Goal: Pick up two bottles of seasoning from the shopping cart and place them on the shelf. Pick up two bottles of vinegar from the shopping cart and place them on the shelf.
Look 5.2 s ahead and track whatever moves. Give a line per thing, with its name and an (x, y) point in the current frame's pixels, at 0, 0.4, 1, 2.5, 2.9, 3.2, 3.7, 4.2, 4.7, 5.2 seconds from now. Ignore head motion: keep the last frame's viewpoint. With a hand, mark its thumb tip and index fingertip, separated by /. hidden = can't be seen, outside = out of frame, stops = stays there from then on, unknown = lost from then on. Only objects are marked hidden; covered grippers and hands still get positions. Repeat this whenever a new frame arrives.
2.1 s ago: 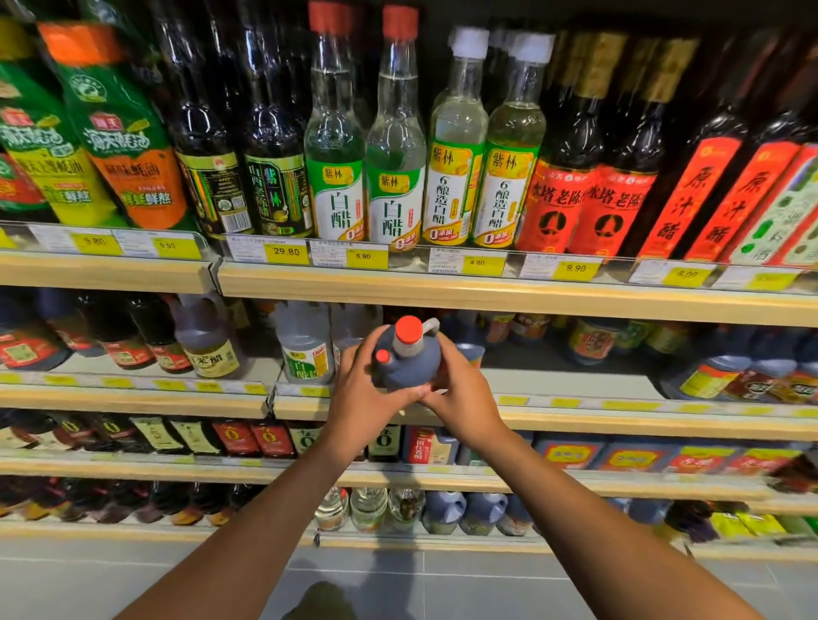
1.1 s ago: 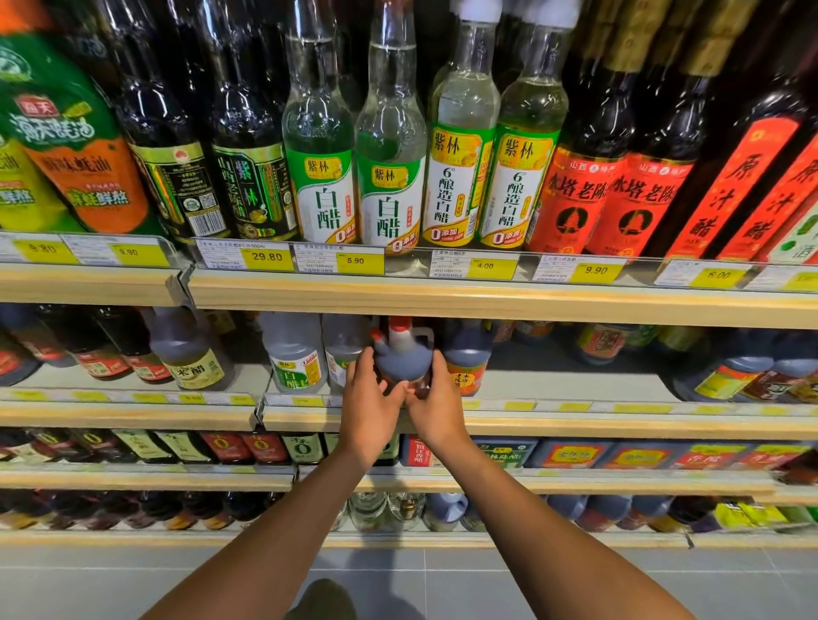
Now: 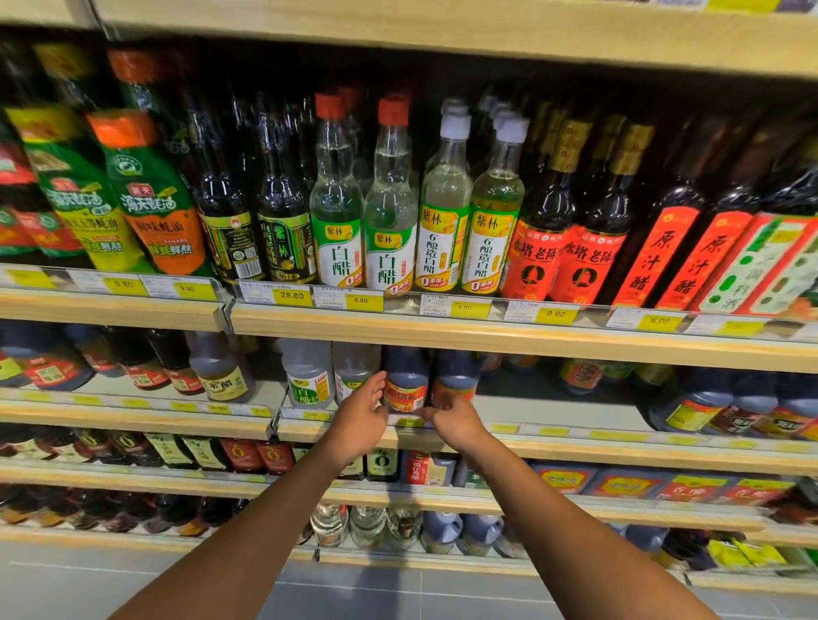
left hand: (379, 410)/(380, 375) (391, 423)/(393, 390) (253, 440)/(232, 373) outside outside outside outside outside outside outside
right hand: (420, 408)/(423, 396) (452, 426)/(469, 380) (355, 419)/(334, 345) outside outside outside outside outside outside outside

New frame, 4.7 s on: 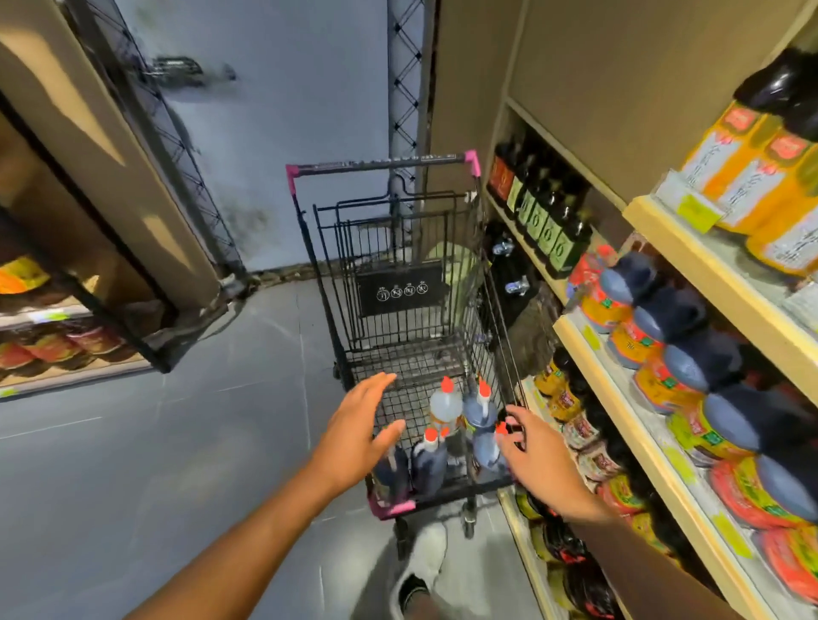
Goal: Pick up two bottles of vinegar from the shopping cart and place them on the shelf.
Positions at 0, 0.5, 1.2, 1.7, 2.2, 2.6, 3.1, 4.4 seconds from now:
clear white vinegar jug: (446, 405) (446, 405) (442, 397) (428, 319) (425, 328) (406, 341) (388, 357) (402, 268)
dark vinegar jug with yellow and red label: (481, 410) (481, 410) (481, 410) (481, 410) (481, 410) (481, 410) (476, 410) (475, 289)
left hand: (403, 420)/(393, 374) (410, 366)/(401, 339) (382, 363)/(383, 335) (395, 292)/(410, 299) (431, 295)/(428, 303) (418, 304)/(413, 318) (401, 319)/(395, 335) (380, 227)/(400, 240)
right hand: (501, 439)/(505, 416) (450, 382)/(459, 390) (441, 377)/(449, 380) (434, 263)/(441, 270) (443, 240)/(442, 268) (479, 406)/(488, 415) (477, 400)/(488, 410) (519, 193)/(499, 222)

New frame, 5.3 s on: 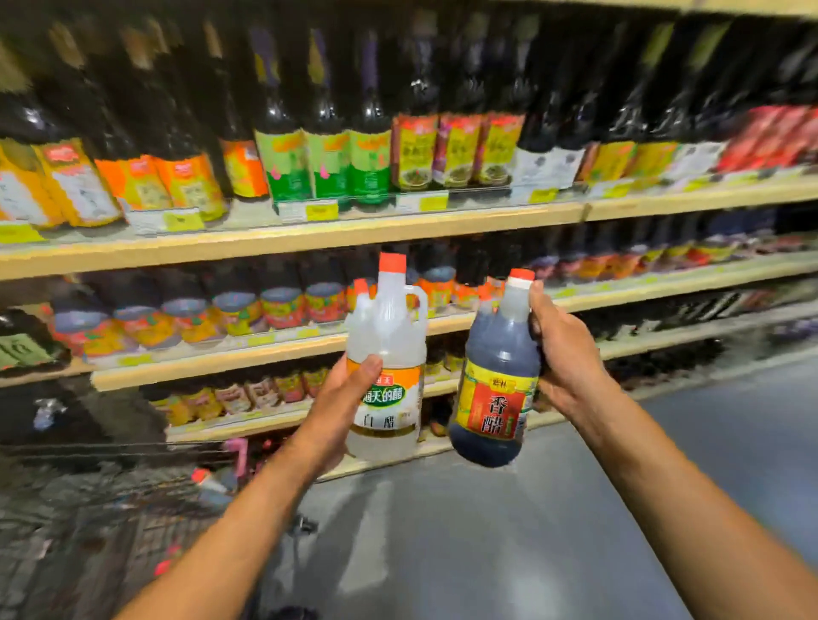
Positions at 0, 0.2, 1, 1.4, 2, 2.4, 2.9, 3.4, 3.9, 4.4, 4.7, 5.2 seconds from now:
clear white vinegar jug: (385, 367) (549, 375) outside outside outside outside outside outside outside outside outside outside
dark vinegar jug with yellow and red label: (496, 378) (705, 419) outside outside outside outside outside outside outside outside outside outside
left hand: (388, 359)/(390, 353) (582, 377)/(548, 363) outside outside outside outside outside outside outside outside outside outside
right hand: (529, 282)/(507, 310) (734, 325)/(695, 339) outside outside outside outside outside outside outside outside outside outside

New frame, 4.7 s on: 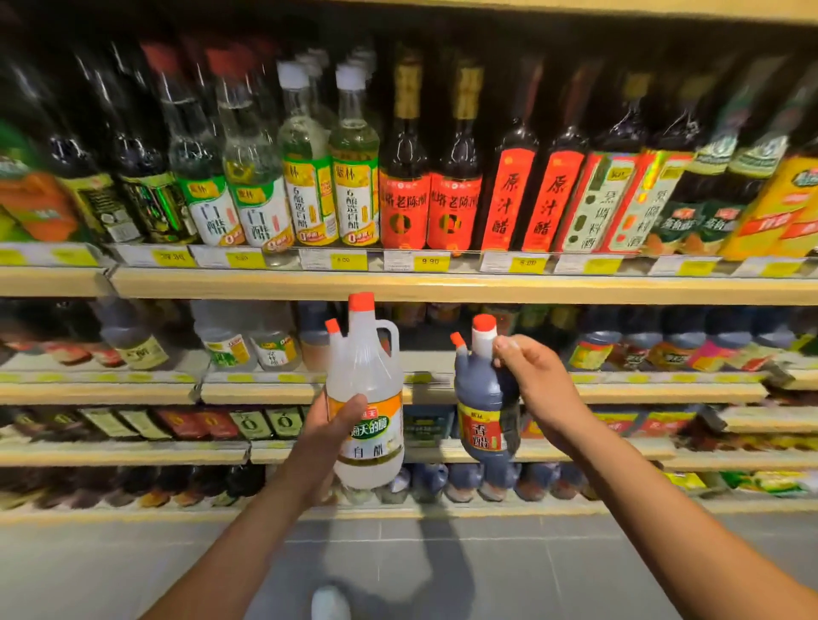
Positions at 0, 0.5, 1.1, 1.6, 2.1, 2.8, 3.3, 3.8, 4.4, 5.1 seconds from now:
clear white vinegar jug: (366, 399) (344, 395) (313, 406) (301, 403) (303, 400) (343, 403) (349, 401) (179, 453) (104, 411) (159, 359)
dark vinegar jug with yellow and red label: (487, 396) (462, 362) (424, 343) (413, 336) stops
left hand: (378, 402)/(369, 375) (356, 395)/(347, 371) (318, 417)/(313, 390) (311, 409)/(304, 383) (309, 404)/(300, 378) (346, 395)/(340, 377) (333, 404)/(342, 374) (96, 474)/(139, 423) (61, 465)/(48, 402) (135, 382)/(109, 339)
right hand: (497, 340)/(496, 366) (509, 327)/(493, 340) (458, 322)/(448, 332) (424, 292)/(429, 288) (440, 312)/(442, 332) (374, 407)/(361, 384) (371, 423)/(363, 391) (134, 511)/(178, 441) (44, 474)/(91, 398) (141, 382)/(149, 337)

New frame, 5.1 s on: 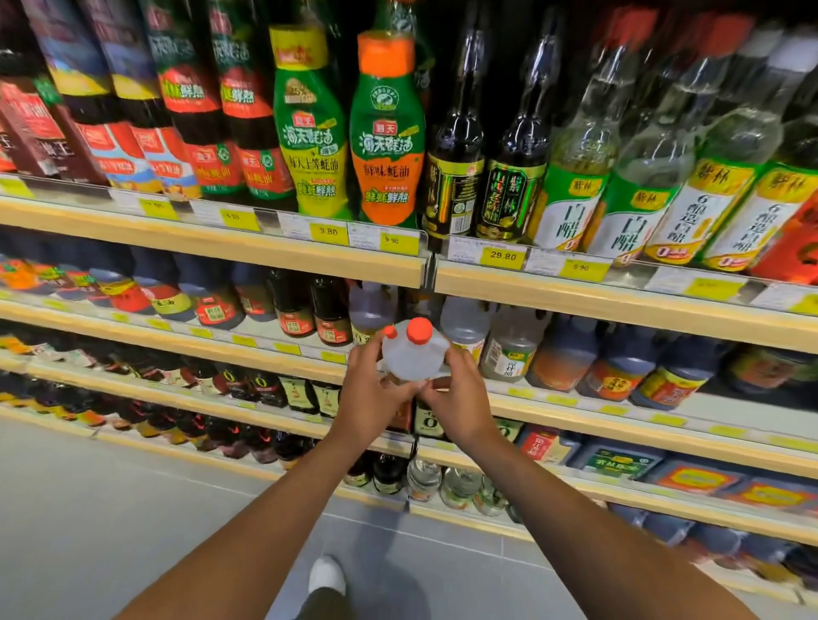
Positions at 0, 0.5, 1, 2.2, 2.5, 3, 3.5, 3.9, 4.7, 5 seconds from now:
clear white vinegar jug: (415, 354) (416, 325) (420, 327) (415, 329) (413, 323) (413, 323) hidden hidden hidden hidden
left hand: (421, 381)/(395, 331) (402, 351)/(395, 321) (389, 352)/(400, 323) (387, 339)/(393, 318) (344, 359)/(338, 323) (24, 430)/outside outside outside outside outside
right hand: (418, 381)/(430, 334) (415, 349)/(436, 324) (418, 350)/(434, 328) (428, 353)/(443, 324) (397, 362)/(395, 322) (141, 400)/(99, 330) outside outside outside outside

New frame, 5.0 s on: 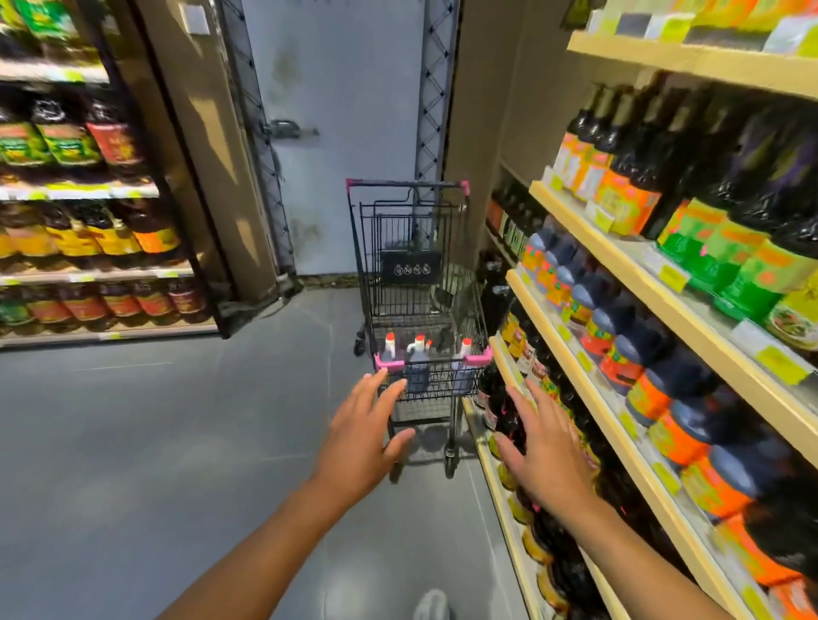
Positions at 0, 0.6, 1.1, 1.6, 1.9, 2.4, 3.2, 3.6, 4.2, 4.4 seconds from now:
aged vinegar jug with orange and brown label: (463, 369) (463, 369) (463, 369) (460, 367) (460, 361) (443, 291) (411, 290) (406, 294) (400, 299) (399, 302)
left hand: (411, 427)/(399, 375) (418, 303)/(416, 278) (420, 286)/(425, 276) (416, 292)/(422, 287) (417, 288)/(423, 287) (435, 253)/(440, 271) (417, 258)/(418, 267) (409, 261)/(413, 270) (406, 263)/(406, 280) (404, 265)/(405, 281)
right hand: (495, 435)/(510, 387) (470, 308)/(485, 285) (461, 315)/(463, 320) (461, 334)/(464, 343) (465, 330)/(466, 335) (453, 246)/(457, 248) (409, 326)/(415, 339) (429, 335)/(430, 336) (418, 337)/(426, 336) (421, 333)/(427, 333)

